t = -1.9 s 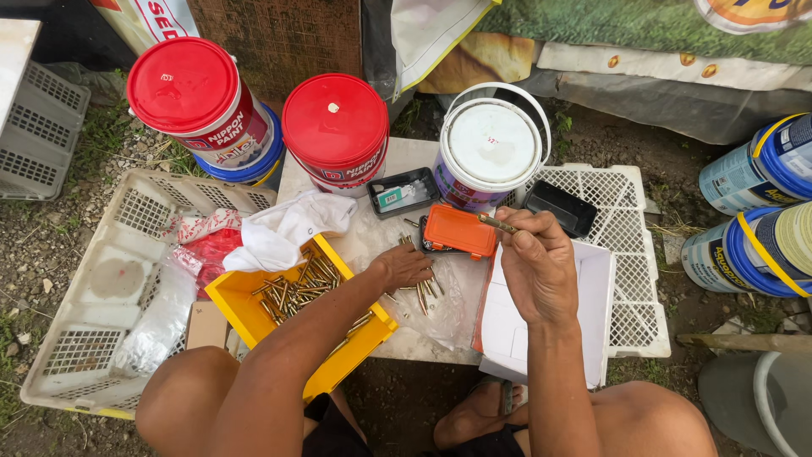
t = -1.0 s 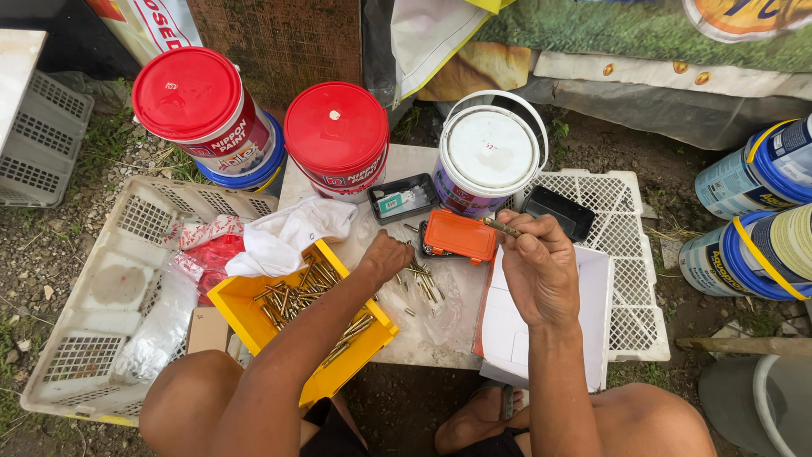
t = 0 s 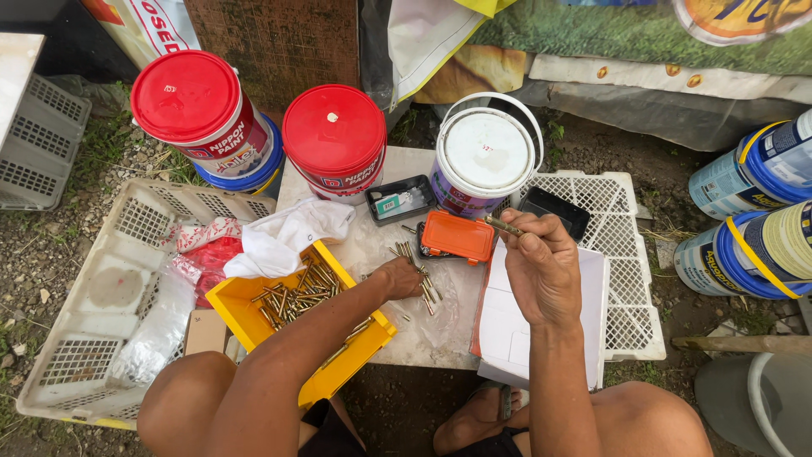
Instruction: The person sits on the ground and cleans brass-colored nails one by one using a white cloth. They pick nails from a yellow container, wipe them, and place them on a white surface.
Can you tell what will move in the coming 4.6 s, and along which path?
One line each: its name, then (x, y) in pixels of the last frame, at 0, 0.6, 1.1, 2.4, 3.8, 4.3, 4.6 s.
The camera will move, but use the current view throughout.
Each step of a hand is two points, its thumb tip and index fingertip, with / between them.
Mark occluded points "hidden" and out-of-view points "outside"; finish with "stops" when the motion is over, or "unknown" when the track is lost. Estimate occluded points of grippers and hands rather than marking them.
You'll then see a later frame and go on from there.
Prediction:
brass anchor bolt: (505, 227) (502, 227) (499, 228) (479, 223) (478, 229) (479, 230) (484, 228)
small brass washer: hidden hidden hidden (436, 191) (463, 223) (477, 219) (483, 217)
left hand: (411, 287)/(408, 292) (413, 293)/(411, 296) (411, 289)/(410, 291) (436, 197)/(430, 193) (460, 229)/(461, 211) (459, 234)/(455, 202) (413, 264)/(415, 254)
right hand: (521, 237)/(524, 230) (518, 238)/(521, 229) (515, 238)/(518, 232) (500, 233)/(503, 227) (486, 238)/(490, 229) (476, 240)/(480, 231) (482, 241)/(485, 231)

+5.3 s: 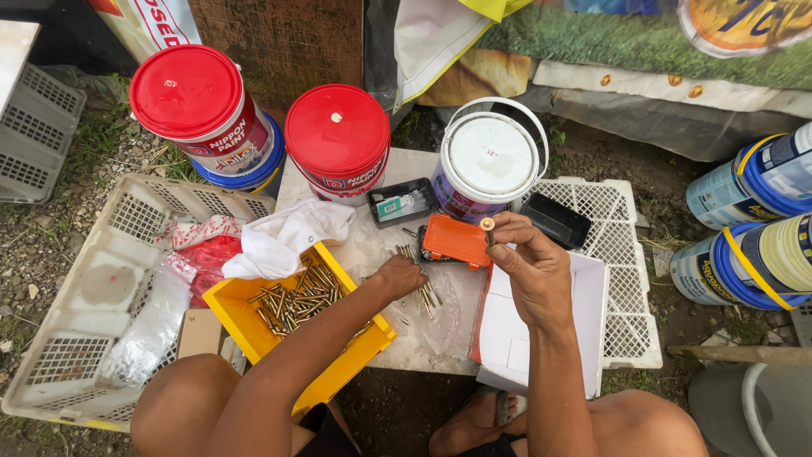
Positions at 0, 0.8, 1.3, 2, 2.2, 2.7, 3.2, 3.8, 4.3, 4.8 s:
brass anchor bolt: (490, 235) (470, 235) (468, 234) (463, 237) (460, 242) (461, 238) (457, 240) (456, 238) (457, 235) (469, 245)
small brass washer: (487, 223) (461, 223) (459, 223) (450, 227) (449, 228) (447, 230) (444, 231) (441, 232) hidden hidden
small brass nut: hidden (439, 202) (455, 220) (448, 226) (447, 227) (444, 229) (442, 230) (438, 232) hidden hidden
left hand: (412, 280)/(413, 286) (436, 203)/(439, 191) (453, 223)/(456, 215) (450, 228)/(455, 222) (442, 234)/(447, 233) (439, 219)/(435, 215) (443, 238)/(444, 234) (439, 235)/(433, 229) (437, 233)/(440, 229) (447, 242)/(446, 238)
right hand: (488, 247)/(493, 239) (477, 249)/(481, 239) (476, 249)/(479, 241) (470, 249)/(475, 241) (468, 254)/(472, 245) (472, 252)/(477, 242) (467, 251)/(473, 242) (472, 247)/(476, 242) (471, 244)/(475, 239) (465, 258)/(475, 242)

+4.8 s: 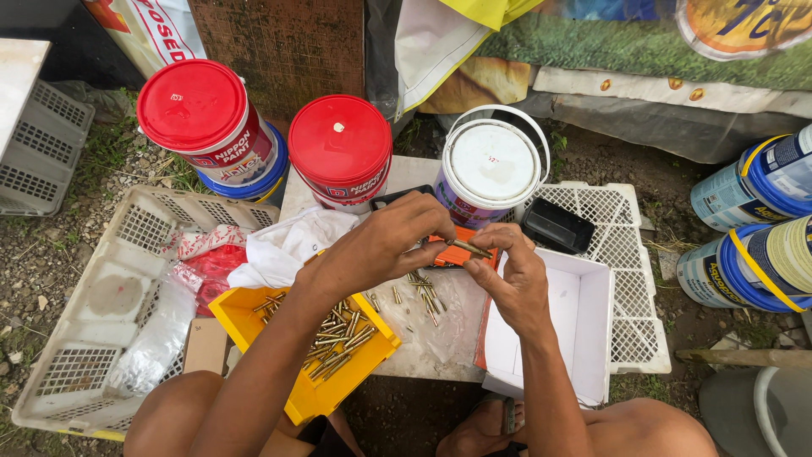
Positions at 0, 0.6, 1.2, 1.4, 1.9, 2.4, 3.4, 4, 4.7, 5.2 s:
brass anchor bolt: (471, 249) (481, 258) (485, 257) (498, 257) (480, 253) (496, 256) (499, 267) (489, 256) (470, 252) (301, 285)
small brass washer: hidden (457, 249) (458, 246) (458, 245) (459, 243) (473, 253) (479, 269) (464, 249) (448, 245) hidden
small brass nut: hidden (454, 249) (455, 246) (455, 245) (456, 242) (471, 253) (475, 269) (462, 247) (444, 244) hidden
left hand: (449, 246)/(447, 242) (456, 254)/(454, 247) (459, 256)/(460, 251) (469, 257)/(471, 252) (456, 243)/(459, 237) (471, 259)/(476, 244) (481, 270)/(472, 262) (463, 253)/(459, 248) (462, 254)/(454, 246) (311, 289)/(311, 282)
right hand: (468, 262)/(477, 246) (474, 256)/(479, 251) (476, 254)/(481, 251) (484, 257)/(486, 250) (471, 250)/(482, 246) (487, 259)/(490, 254) (486, 269)/(487, 265) (477, 254)/(486, 248) (463, 253)/(471, 242) (434, 259)/(440, 240)

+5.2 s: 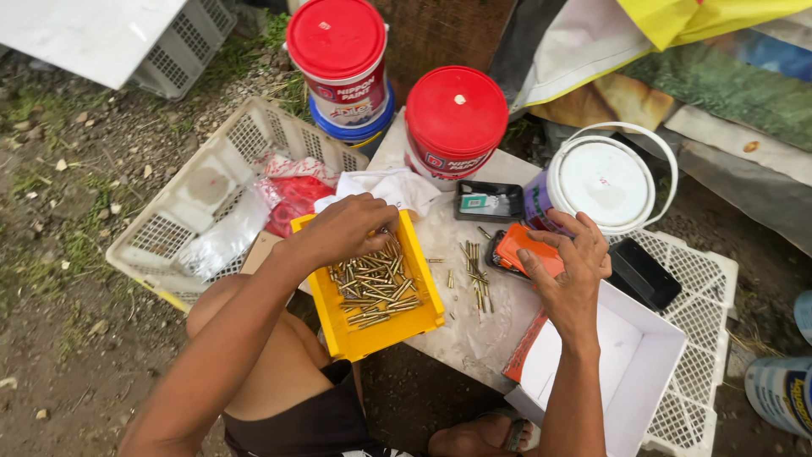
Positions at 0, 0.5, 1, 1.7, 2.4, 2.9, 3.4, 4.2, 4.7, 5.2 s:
white cloth: (387, 190) (390, 196) (391, 194) (357, 188) (392, 181) stops
left hand: (386, 239)/(388, 233) (375, 210)/(387, 191) (364, 199)/(371, 191) (434, 200)/(436, 197) unknown
right hand: (517, 252)/(529, 237) (521, 249)/(528, 242) (528, 253)/(531, 246) (526, 255)/(528, 256) (527, 252)/(530, 256) (517, 259)/(518, 256) (488, 297)/(488, 294) (487, 293)/(489, 290) (477, 295)/(484, 293) (477, 294)/(480, 296)

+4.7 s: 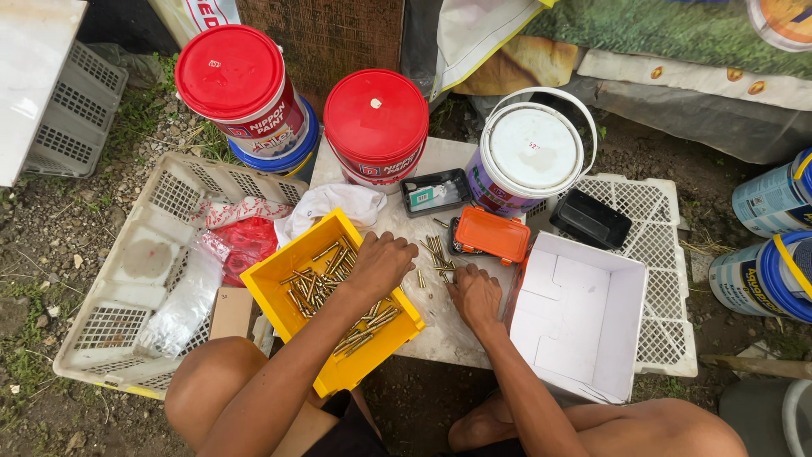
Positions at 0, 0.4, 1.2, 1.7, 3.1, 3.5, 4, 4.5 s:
brass anchor bolt: hidden hidden (447, 241) (446, 253) (467, 244) (481, 240) stops
short brass sleeve: hidden hidden hidden hidden hidden (446, 249) (442, 231) (445, 231)
left hand: (410, 263)/(414, 255) (411, 268)/(414, 259) (430, 249)/(430, 246) (432, 255)/(430, 254) (417, 263)/(419, 264) (437, 253)/(440, 250) (443, 233)/(449, 227) (445, 235)/(450, 230)
right hand: (451, 286)/(457, 282) (451, 285)/(455, 286) (456, 242)/(460, 234) (458, 256)/(461, 252) (489, 246)/(491, 246) (498, 245)/(502, 244) stops

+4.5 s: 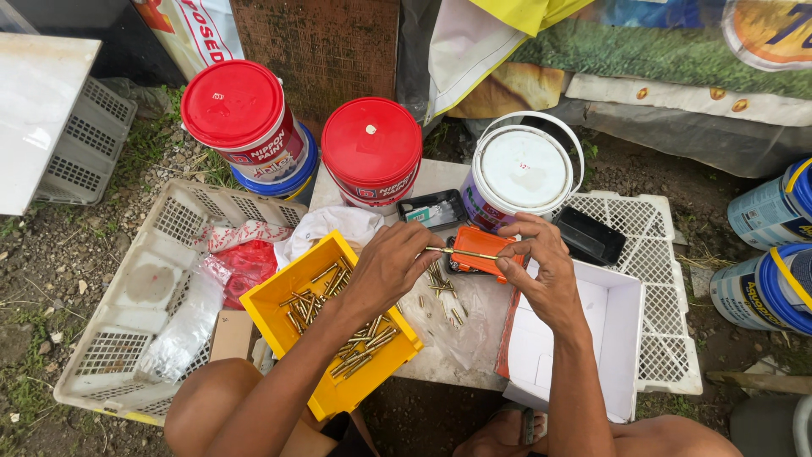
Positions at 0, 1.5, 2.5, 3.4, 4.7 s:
brass anchor bolt: (473, 254) (472, 262) (493, 256) (496, 241) (492, 240)
short brass sleeve: (438, 249) (483, 263) (502, 258) (507, 245) (500, 246)
brass sleeve: hidden hidden hidden (462, 226) (487, 237)
left hand: (438, 252)/(442, 248) (427, 297)/(426, 297) (427, 297)/(428, 302) (459, 230)/(461, 221) (432, 278)/(436, 262)
right hand: (496, 259)/(500, 258) (495, 267)/(497, 263) (515, 265)/(519, 264) (518, 249)/(521, 247) (505, 246)/(503, 249)

